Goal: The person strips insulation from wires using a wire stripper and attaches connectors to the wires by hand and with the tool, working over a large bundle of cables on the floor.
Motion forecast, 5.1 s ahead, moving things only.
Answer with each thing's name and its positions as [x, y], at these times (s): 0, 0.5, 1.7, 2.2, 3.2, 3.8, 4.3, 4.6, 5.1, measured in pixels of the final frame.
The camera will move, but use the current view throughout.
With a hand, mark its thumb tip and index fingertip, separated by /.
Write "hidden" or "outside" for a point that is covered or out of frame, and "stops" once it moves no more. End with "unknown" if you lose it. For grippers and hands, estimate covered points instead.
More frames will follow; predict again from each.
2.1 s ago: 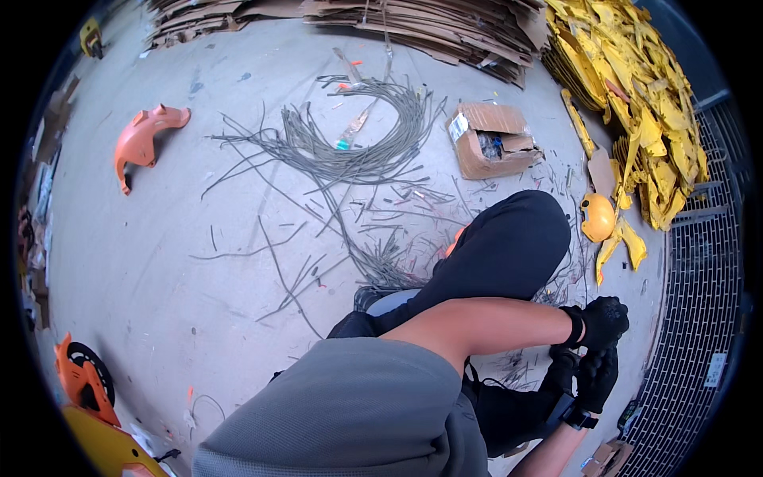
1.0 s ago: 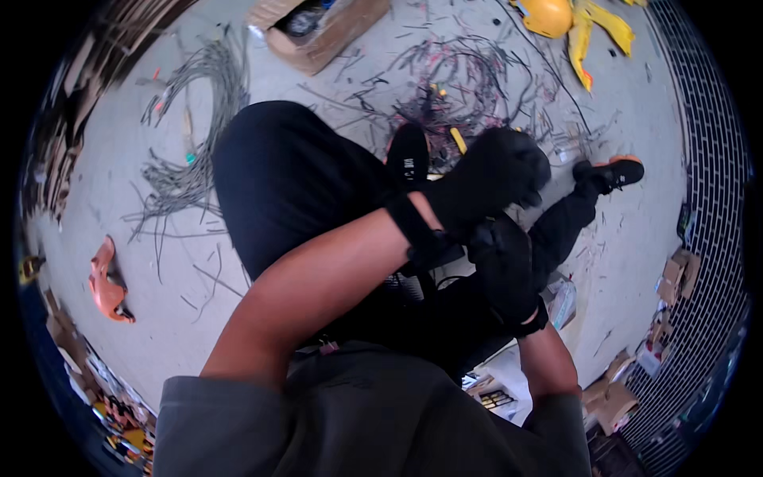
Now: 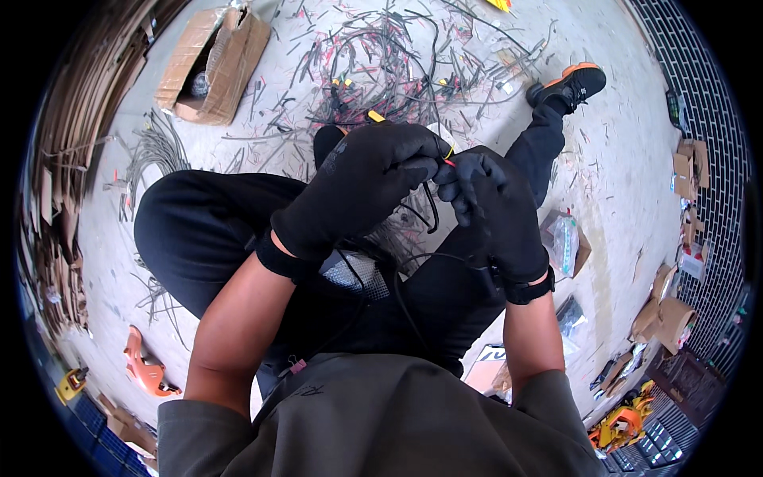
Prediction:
yellow-handled wire stripper: [378, 117] [378, 117] [378, 117] [378, 117] [378, 117] [378, 117] [409, 127] [428, 135] [446, 102]
black cable with red and yellow leads: [432, 205] [425, 205] [439, 202] [433, 209] [414, 209] [375, 158] [380, 147] [388, 154] [405, 180]
left hand: [429, 172]/[438, 160] [425, 167]/[434, 153] [432, 176]/[445, 141] [434, 172]/[433, 129] [408, 129]/[423, 134] [322, 80]/[359, 81] [338, 106]/[362, 93] [363, 120]/[370, 96] [383, 121]/[392, 114]
right hand: [464, 165]/[449, 174] [453, 161]/[445, 169] [469, 153]/[460, 157] [461, 155]/[450, 151] [445, 152]/[439, 143] [406, 146]/[412, 145] [378, 158]/[391, 165] [416, 140]/[422, 144] [469, 154]/[457, 147]

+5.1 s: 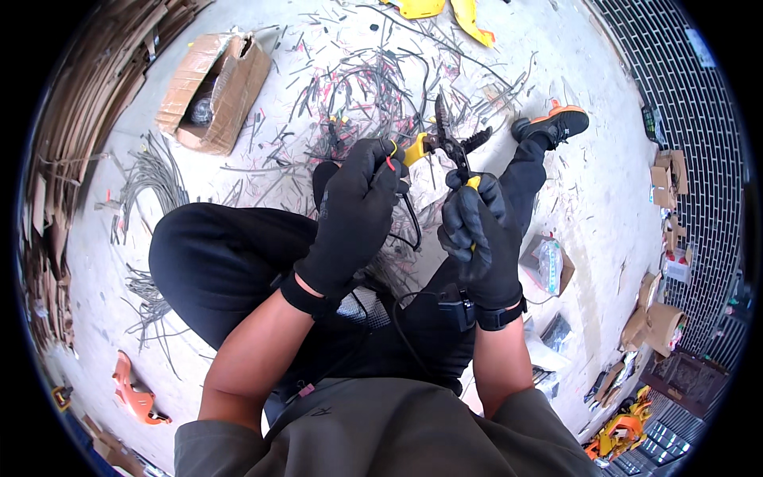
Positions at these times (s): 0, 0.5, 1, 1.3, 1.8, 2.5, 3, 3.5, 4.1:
yellow-handled wire stripper: [451, 149] [452, 264] [470, 262] [488, 257] [497, 245] [469, 275] [474, 273] [460, 283] [458, 286]
black cable with red and yellow leads: [412, 217] [417, 172] [428, 245] [433, 261] [432, 244] [442, 189] [446, 202] [466, 227] [457, 226]
left hand: [393, 164]/[400, 157] [412, 184]/[419, 170] [421, 193]/[421, 173] [421, 200]/[426, 188] [425, 194]/[432, 195] [435, 205]/[444, 188] [424, 208]/[444, 186] [432, 228]/[462, 207] [421, 218]/[457, 201]
right hand: [469, 194]/[458, 187] [439, 227]/[432, 214] [447, 217]/[458, 197] [454, 231]/[453, 200] [460, 248]/[483, 222] [469, 305]/[477, 240] [493, 315]/[489, 254] [449, 318]/[431, 267] [449, 312]/[426, 274]

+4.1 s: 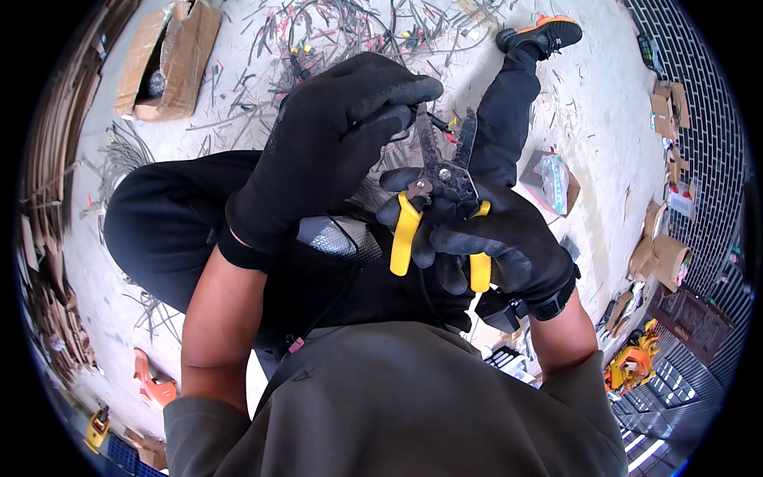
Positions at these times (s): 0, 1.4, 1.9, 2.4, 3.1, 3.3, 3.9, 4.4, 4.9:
yellow-handled wire stripper: [442, 191] [453, 195] [460, 195] [456, 182] [510, 155] [480, 150] [500, 96] [444, 93] [447, 59]
black cable with red and yellow leads: [434, 120] [422, 106] [424, 105] [422, 103] [408, 132] [410, 97] [417, 144] [399, 148] [434, 22]
left hand: [386, 116]/[430, 89] [386, 113]/[423, 85] [388, 114]/[430, 84] [399, 117]/[419, 93] [392, 113]/[398, 76] [393, 112]/[397, 82] [366, 93]/[369, 72] [342, 95]/[342, 80] [345, 97]/[344, 87]
right hand: [437, 230]/[405, 187] [441, 213]/[421, 203] [447, 201]/[416, 216] [430, 203]/[414, 195] [469, 172]/[454, 154] [451, 165]/[443, 153] [480, 94]/[474, 101] [439, 99]/[438, 103] [444, 55]/[449, 54]

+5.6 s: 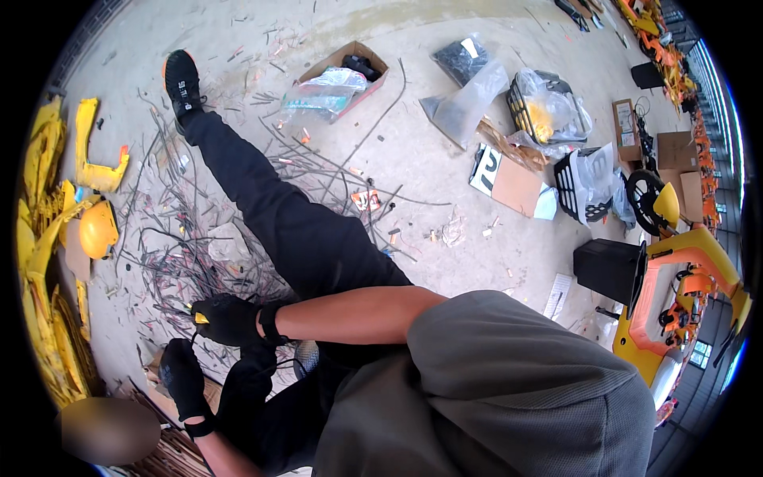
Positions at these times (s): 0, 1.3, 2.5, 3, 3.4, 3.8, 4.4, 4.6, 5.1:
yellow-handled wire stripper: [198, 317] [202, 261] [205, 245] [205, 343] [174, 340] [181, 331] [446, 180] [424, 231] [404, 245]
black cable with red and yellow leads: [194, 336] [190, 327] [165, 299] [197, 270] [230, 262] [223, 261] [204, 241] [205, 246] [209, 239]
left hand: [184, 345]/[183, 347] [182, 379]/[191, 380] [174, 362]/[184, 346] [188, 362]/[190, 342] [229, 360]/[204, 345] [217, 358]/[194, 343] [177, 305]/[187, 310] [191, 312]/[199, 317] [190, 305]/[202, 306]
right hand: [201, 331]/[196, 315] [197, 279]/[197, 256] [205, 268]/[198, 252] [213, 357]/[203, 337] [178, 364]/[182, 339] [187, 357]/[193, 333] [437, 190]/[446, 189] [422, 238]/[427, 231] [414, 248]/[413, 240]

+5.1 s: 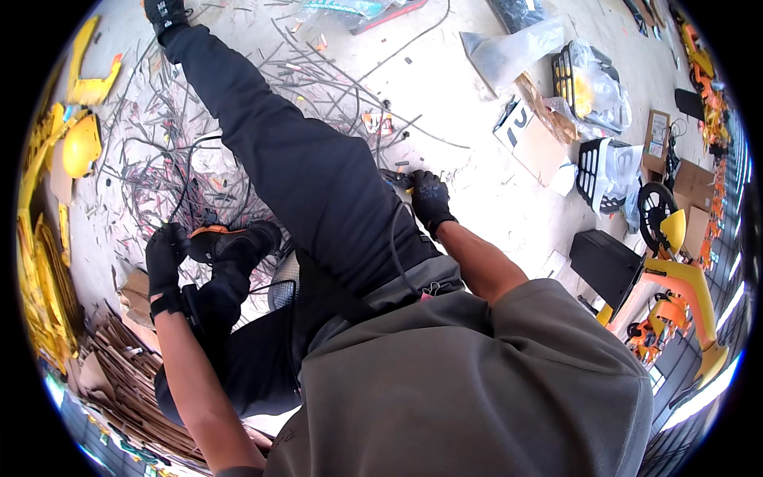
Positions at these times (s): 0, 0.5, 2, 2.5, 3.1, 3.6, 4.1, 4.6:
yellow-handled wire stripper: [405, 181] [497, 138] [437, 127] [482, 104] [183, 71] [90, 254] [83, 260] [95, 293]
black cable with red and yellow leads: [191, 153] [194, 145] [195, 152] [193, 155] [208, 181] [225, 209] stops
short thin pink wire: hidden hidden hidden hidden [192, 131] [121, 282] [126, 308] [109, 292]
left hand: [164, 227]/[176, 228] [163, 212]/[173, 213] [173, 216]/[183, 219] [164, 215]/[171, 214] [184, 259]/[157, 224] [176, 305]/[139, 286] [128, 318]/[100, 307] [118, 301]/[113, 295]
right hand: [416, 187]/[416, 177] [481, 154]/[472, 146] [426, 147]/[434, 148] [470, 119]/[464, 109] [190, 117]/[180, 114] [128, 274]/[108, 279] [114, 277]/[99, 280] [108, 311]/[104, 297]

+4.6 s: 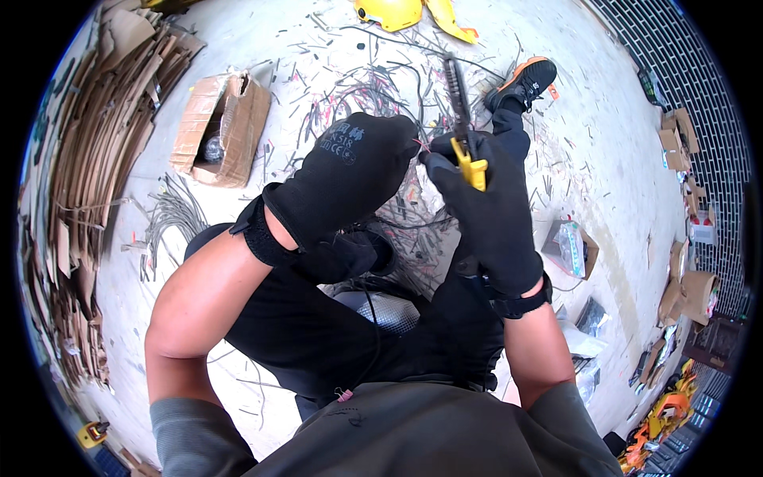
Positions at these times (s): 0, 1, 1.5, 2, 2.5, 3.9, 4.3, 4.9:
yellow-handled wire stripper: [467, 149] [517, 141] [524, 140] [539, 150] [539, 138] [514, 144] [495, 143] [513, 165]
short thin pink wire: [417, 141] [452, 160] [455, 156] [462, 151] [468, 146] hidden hidden hidden
left hand: [406, 153]/[409, 144] [423, 161]/[431, 156] [429, 157]/[437, 150] [447, 152]/[439, 163] [427, 149]/[429, 151] [433, 128]/[432, 131] [423, 132]/[421, 123] [446, 153]/[443, 146]
right hand: [438, 163]/[445, 151] [483, 164]/[479, 142] [487, 166]/[484, 145] [503, 166]/[504, 143] [511, 141]/[504, 131] [476, 135]/[471, 114] [450, 139]/[441, 123] [470, 168]/[463, 130]

